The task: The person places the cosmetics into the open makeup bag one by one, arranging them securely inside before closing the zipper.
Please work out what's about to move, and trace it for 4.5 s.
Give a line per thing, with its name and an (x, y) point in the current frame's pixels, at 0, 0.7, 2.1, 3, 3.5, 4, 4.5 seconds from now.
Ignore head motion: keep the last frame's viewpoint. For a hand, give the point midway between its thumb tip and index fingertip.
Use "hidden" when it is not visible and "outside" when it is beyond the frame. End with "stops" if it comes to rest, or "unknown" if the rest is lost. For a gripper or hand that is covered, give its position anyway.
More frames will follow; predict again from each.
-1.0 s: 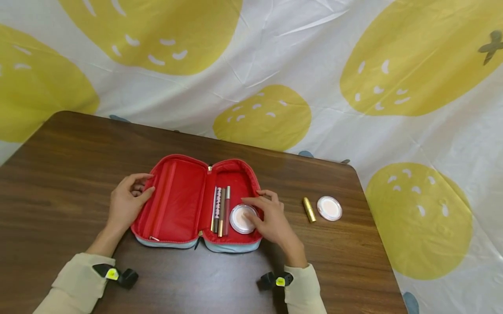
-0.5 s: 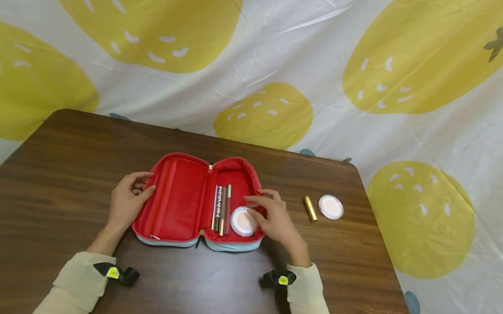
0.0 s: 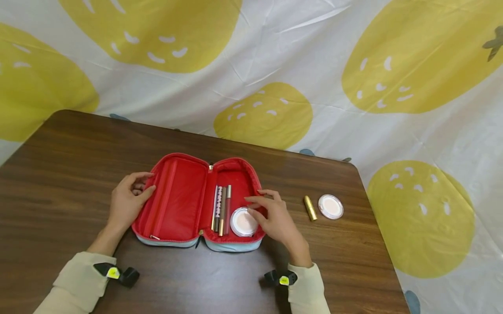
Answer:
gold lipstick tube: (310, 208) (310, 208) (307, 205) (303, 207) (301, 207) stops
right hand: (250, 204) (278, 187) (306, 197) (302, 205) (300, 204) stops

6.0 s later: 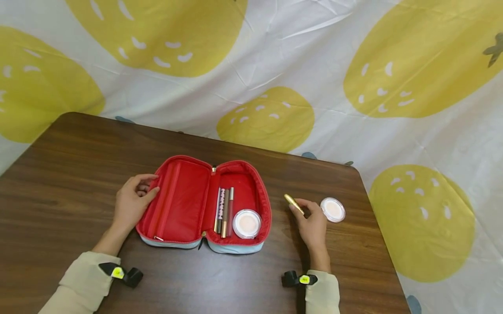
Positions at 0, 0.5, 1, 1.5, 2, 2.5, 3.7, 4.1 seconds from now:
gold lipstick tube: (294, 205) (289, 200) (282, 194) (270, 193) (257, 193) (249, 198) (247, 206) (247, 206)
right hand: (293, 201) (289, 196) (281, 191) (270, 191) (258, 192) (250, 195) (250, 201) (249, 201)

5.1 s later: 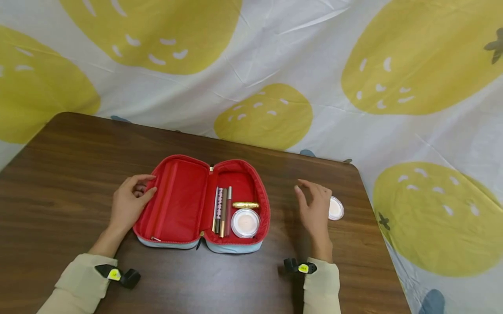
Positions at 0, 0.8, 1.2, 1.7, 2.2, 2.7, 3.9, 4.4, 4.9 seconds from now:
round powder compact: (335, 208) (331, 207) (330, 207) (330, 207) (328, 206) (328, 206) (319, 201) (306, 195) (296, 189)
right hand: (297, 183) (330, 196) (330, 199) (330, 200) (327, 201) (327, 202) (316, 197) (304, 192) (294, 187)

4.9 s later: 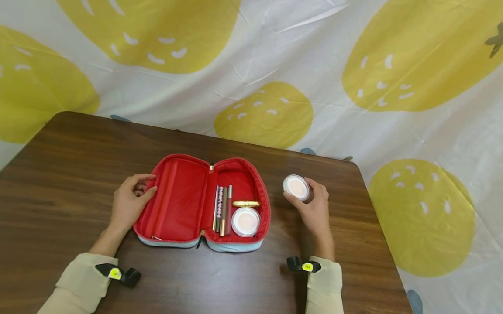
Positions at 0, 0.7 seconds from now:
round powder compact: (296, 188) (267, 180)
right hand: (295, 186) (268, 179)

